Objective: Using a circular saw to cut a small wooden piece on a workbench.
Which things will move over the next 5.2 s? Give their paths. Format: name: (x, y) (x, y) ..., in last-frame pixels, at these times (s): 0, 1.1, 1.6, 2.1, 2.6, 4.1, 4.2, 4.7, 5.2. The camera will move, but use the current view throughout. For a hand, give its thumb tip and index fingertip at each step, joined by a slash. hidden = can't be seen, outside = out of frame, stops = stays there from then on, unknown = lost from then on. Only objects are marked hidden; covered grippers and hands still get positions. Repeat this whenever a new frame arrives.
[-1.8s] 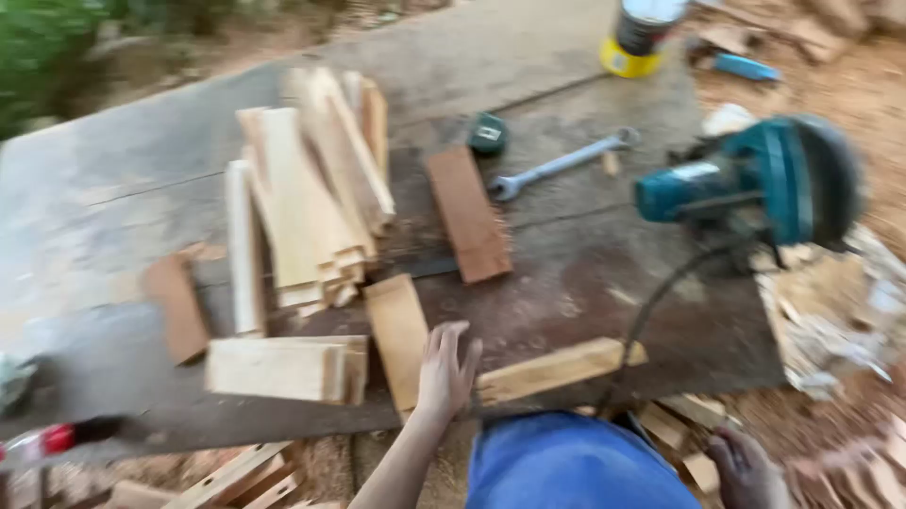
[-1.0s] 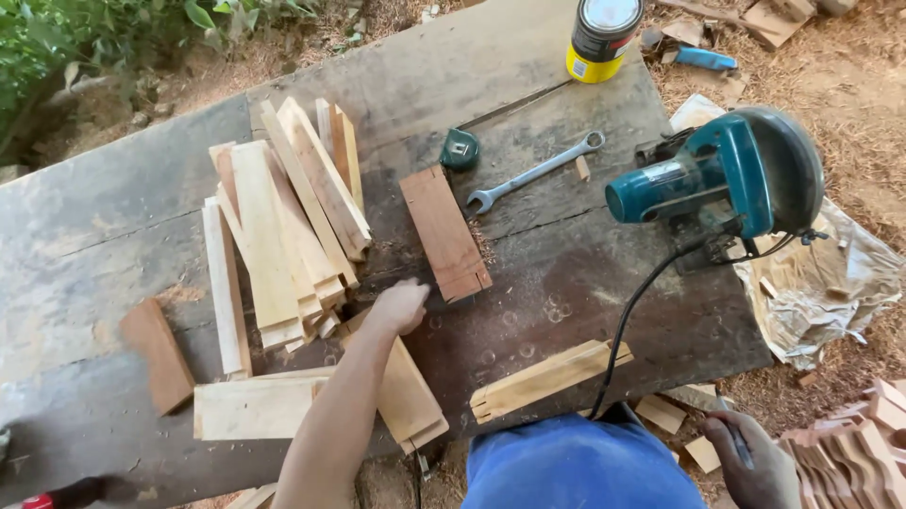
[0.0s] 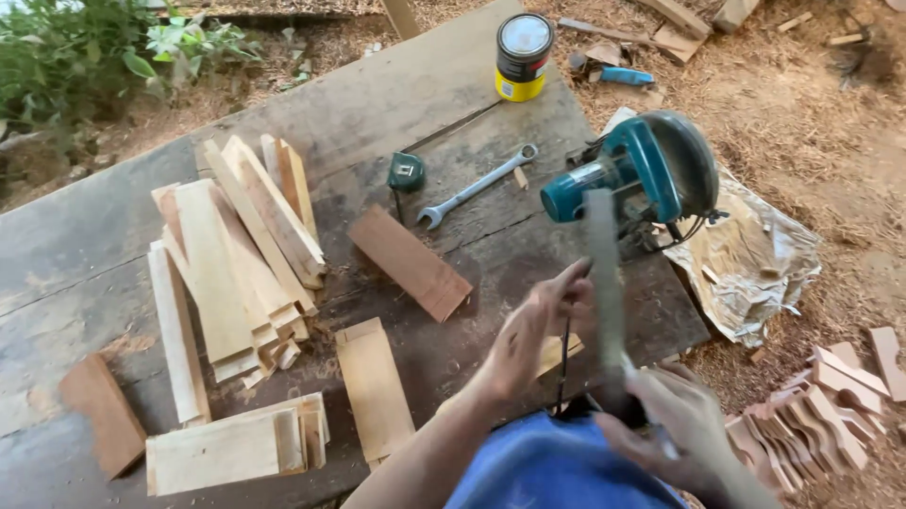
light wooden board with slotted ends: (549, 356) (505, 382) (503, 395) (496, 392) (511, 389) (514, 390) (513, 388) stops
metal try square with black handle: (609, 311) (697, 343) (581, 353) (528, 349) (538, 334) (549, 329) (549, 327) stops
silver pen: (654, 424) (698, 401) (627, 424) (576, 403) (595, 389) (602, 377) (602, 375) (600, 375) (633, 391)
left hand: (558, 300)/(583, 267) (519, 416)/(480, 357) (504, 410)/(491, 376) (549, 455)/(545, 394) (567, 421)/(564, 371) (564, 406)/(569, 370) stops
right hand: (597, 420)/(622, 389) (716, 432)/(686, 409) (602, 415)/(596, 407) (552, 396)/(541, 408) (569, 381)/(559, 391) (576, 375)/(565, 380) (576, 374)/(564, 380) (576, 374)/(564, 378) (611, 384)/(598, 381)

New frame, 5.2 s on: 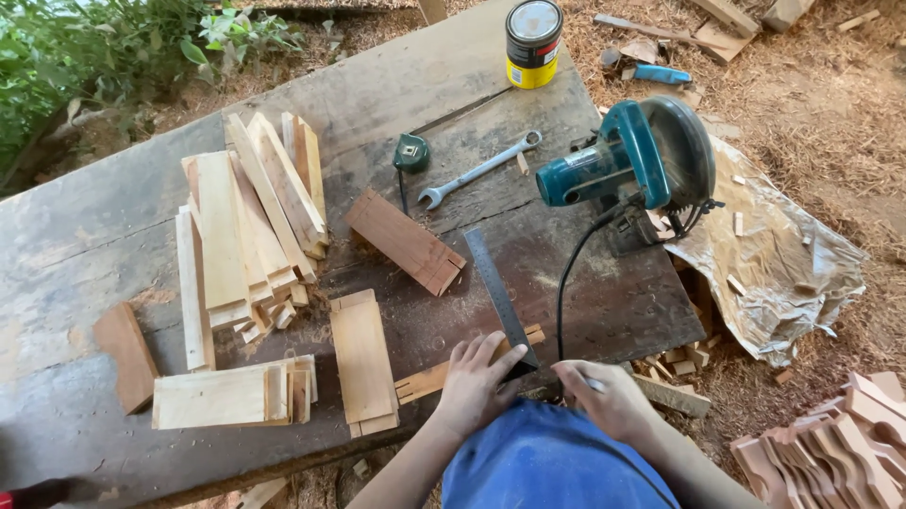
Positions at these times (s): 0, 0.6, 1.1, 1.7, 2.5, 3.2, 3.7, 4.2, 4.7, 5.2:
metal try square with black handle: (501, 304) (496, 303) (494, 306) (531, 346) (518, 329) stops
silver pen: (589, 380) (568, 374) (566, 361) (588, 390) (570, 381) (573, 381) (605, 380) (572, 376) (591, 415) (597, 403)
left hand: (517, 388)/(522, 349) (509, 385)/(517, 345) (507, 386)/(514, 347) (453, 403)/(471, 362) (528, 415)/(535, 367) (529, 414)/(536, 369) (533, 416)/(536, 369) (523, 418)/(536, 372) stops
right hand: (566, 370)/(558, 368) (552, 369)/(545, 356) (549, 362)/(555, 368) (568, 387)/(571, 404) (550, 388)/(548, 399) (551, 391)/(544, 390) (585, 380)/(581, 400) (556, 371)/(555, 352) (572, 410)/(563, 406) (574, 409)/(586, 416)

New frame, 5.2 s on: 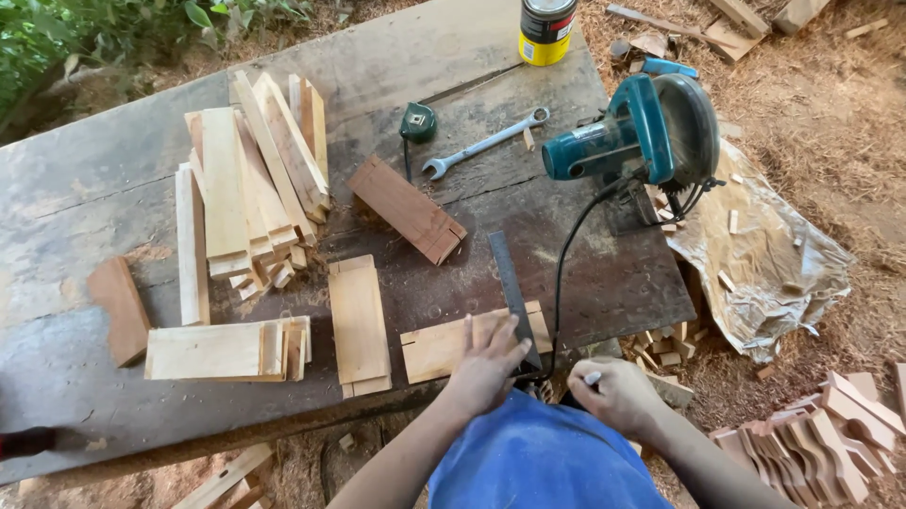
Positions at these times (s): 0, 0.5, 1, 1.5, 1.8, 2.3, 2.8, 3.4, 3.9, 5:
light wooden board with slotted ends: (473, 342) (479, 344) (462, 330) (492, 358) (481, 339) (478, 340) (478, 340) (472, 328) stops
metal try square with black handle: (512, 301) (537, 314) (603, 313) (622, 323) (608, 327) (549, 314) (505, 336) (521, 359) stops
silver pen: (589, 378) (586, 364) (660, 379) (674, 396) (659, 399) (639, 386) (704, 381) (627, 374) (607, 356) (585, 347)
left hand: (508, 391)/(527, 348) (480, 398)/(453, 364) (449, 360)/(405, 270) (530, 368)/(545, 346) (516, 341)/(516, 316) (494, 372)/(508, 340) (433, 294)/(440, 288) (477, 311)/(482, 305) stops
right hand: (566, 382)/(577, 390) (576, 361)/(581, 376) (635, 371)/(630, 377) (649, 390)/(638, 386) (637, 396)/(631, 392) (612, 382)/(592, 377) (673, 378)/(661, 372) (607, 374)/(601, 373) (587, 358)/(582, 358) (572, 337)/(564, 342)

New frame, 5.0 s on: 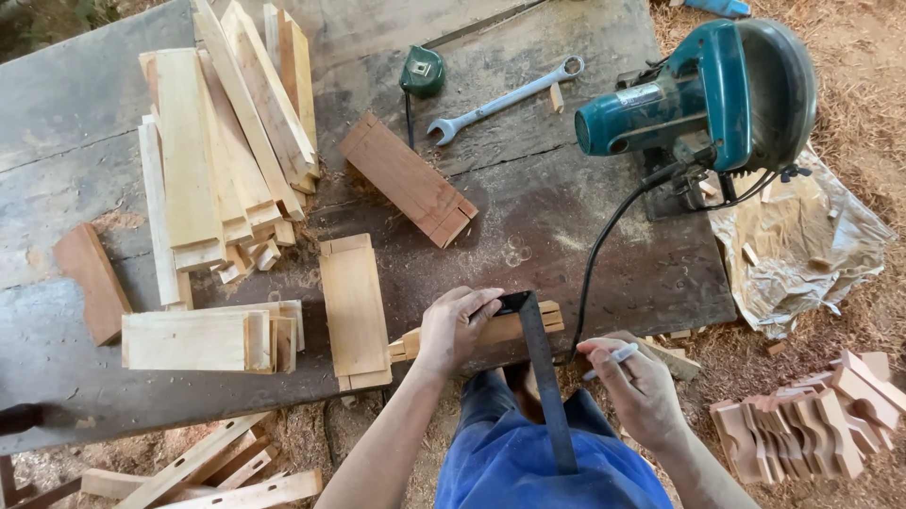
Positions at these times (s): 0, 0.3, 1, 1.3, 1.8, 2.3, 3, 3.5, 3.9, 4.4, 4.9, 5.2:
light wooden board with slotted ends: (481, 331) (478, 329) (456, 305) (455, 299) (454, 304) (454, 303) (455, 306) (456, 305) (458, 310) (473, 349) (502, 356) (507, 375)
metal try square with black handle: (544, 365) (539, 361) (516, 329) (513, 320) (513, 327) (514, 328) (515, 330) (516, 331) (519, 338) (620, 357) (705, 373) (643, 362)
silver pen: (612, 361) (588, 356) (568, 347) (562, 355) (565, 352) (567, 357) (559, 355) (575, 370) (585, 410) (715, 432) (716, 460) (717, 475)
left hand: (497, 304)/(498, 290) (495, 304)/(496, 289) (482, 309)/(480, 290) (482, 306)/(479, 285) (481, 308)/(480, 288) (480, 305)/(481, 288) (483, 305)/(481, 286) (482, 303)/(479, 283) (484, 305)/(483, 285) (568, 372)/(584, 362) (506, 371)/(505, 329) (506, 366)/(518, 334)
right hand: (599, 350)/(585, 348) (574, 359)/(572, 337) (558, 355)/(559, 334) (557, 365)/(556, 345) (556, 359)/(557, 338) (556, 363)/(559, 343) (547, 360)/(543, 332) (567, 368)/(553, 344) (576, 399)/(569, 387) (691, 440)/(672, 414) (721, 468)/(712, 447) (678, 440)/(669, 423)

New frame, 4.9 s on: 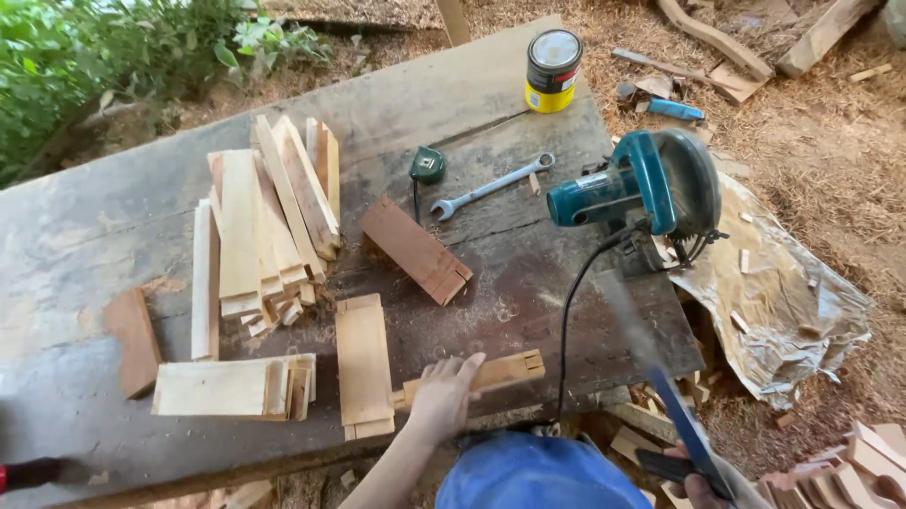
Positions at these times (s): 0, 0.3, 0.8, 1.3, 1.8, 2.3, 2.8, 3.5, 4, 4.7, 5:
light wooden board with slotted ends: (474, 379) (483, 400) (473, 384) (473, 384) (462, 343) (462, 335) stops
metal try square with black handle: (662, 385) (598, 375) (559, 369) (498, 376) (489, 330) (481, 299) stops
silver pen: (666, 450) (674, 468) (652, 428) (678, 442) (672, 423) (626, 429) (630, 416) (619, 406) (557, 377) (527, 351) (520, 349)
left hand: (479, 393)/(475, 354) (483, 393)/(491, 364) (521, 428)/(535, 386) (442, 352)/(444, 351) (463, 341)/(462, 321) stops
right hand: (690, 473)/(683, 456) (633, 437)/(629, 427) (625, 433)/(618, 397) (648, 434)/(649, 411) (639, 417)/(649, 404) (602, 421)/(612, 418) (604, 409)/(615, 405) (594, 397)/(605, 396) (545, 368)/(551, 362) (520, 351)/(522, 338) (513, 348)/(513, 336)

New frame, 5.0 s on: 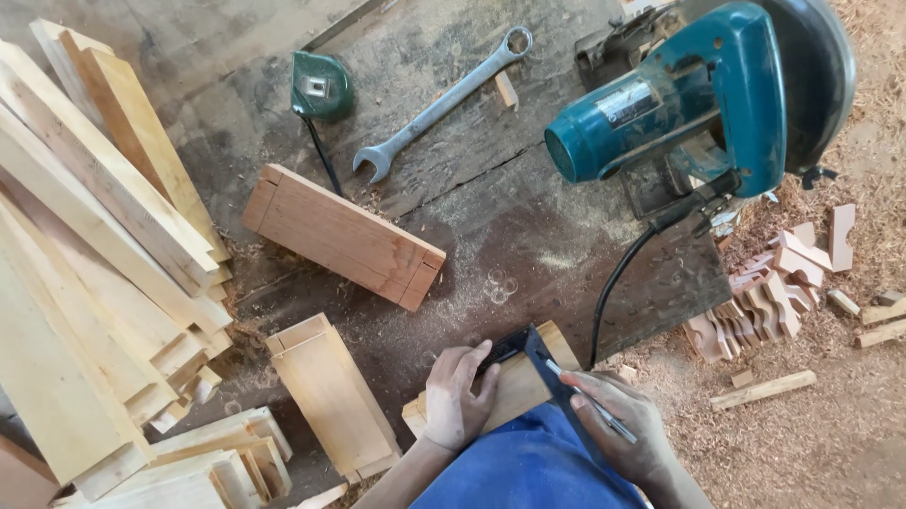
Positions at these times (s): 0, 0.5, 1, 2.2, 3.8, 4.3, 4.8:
light wooden board with slotted ends: (498, 385) (496, 387) (498, 383) (503, 384) (516, 417) (520, 464) (501, 474)
metal try square with black handle: (558, 385) (559, 388) (561, 385) (565, 391) (276, 278) stops
silver pen: (587, 397) (596, 391) (614, 416) (643, 456) hidden (731, 412) (518, 389)
left hand: (495, 370)/(487, 344) (497, 369)/(487, 345) (495, 367)/(487, 342) (499, 366)/(492, 342) (518, 465)/(511, 395) (504, 497)/(499, 437) (488, 426)/(486, 415)
right hand: (579, 399)/(571, 372) (584, 393)/(579, 366) (602, 418)/(592, 394) (628, 452)/(617, 432) unknown

